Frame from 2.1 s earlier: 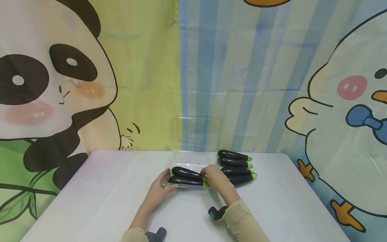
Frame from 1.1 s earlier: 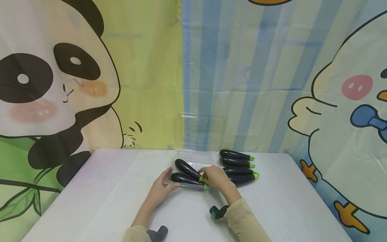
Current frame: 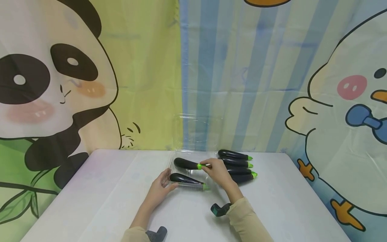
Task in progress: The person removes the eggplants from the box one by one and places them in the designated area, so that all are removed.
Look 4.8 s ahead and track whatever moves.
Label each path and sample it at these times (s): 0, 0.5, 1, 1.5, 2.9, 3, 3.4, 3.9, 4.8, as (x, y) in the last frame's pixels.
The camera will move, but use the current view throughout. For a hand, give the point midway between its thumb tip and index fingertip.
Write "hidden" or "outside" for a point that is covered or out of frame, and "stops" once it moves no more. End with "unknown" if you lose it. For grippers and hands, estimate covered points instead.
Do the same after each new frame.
dark purple eggplant: (187, 164) (188, 164) (192, 167) (203, 166) (245, 188) (246, 189) (241, 189) stops
right hand: (199, 168) (200, 167) (205, 168) (218, 168) (262, 187) (262, 189) (258, 188) (256, 188) (249, 175)

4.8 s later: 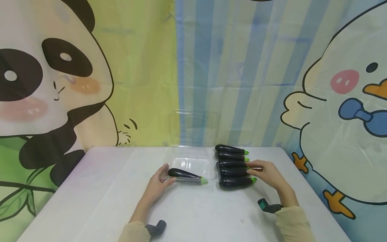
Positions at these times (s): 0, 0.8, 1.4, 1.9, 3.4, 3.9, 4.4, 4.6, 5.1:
dark purple eggplant: (185, 175) (185, 175) (185, 175) (186, 174) (186, 171) (198, 166) (220, 168) (226, 169) (238, 184)
right hand: (245, 169) (209, 168) (202, 176) (200, 180) (198, 170) (214, 168) (236, 173) (243, 174) (254, 185)

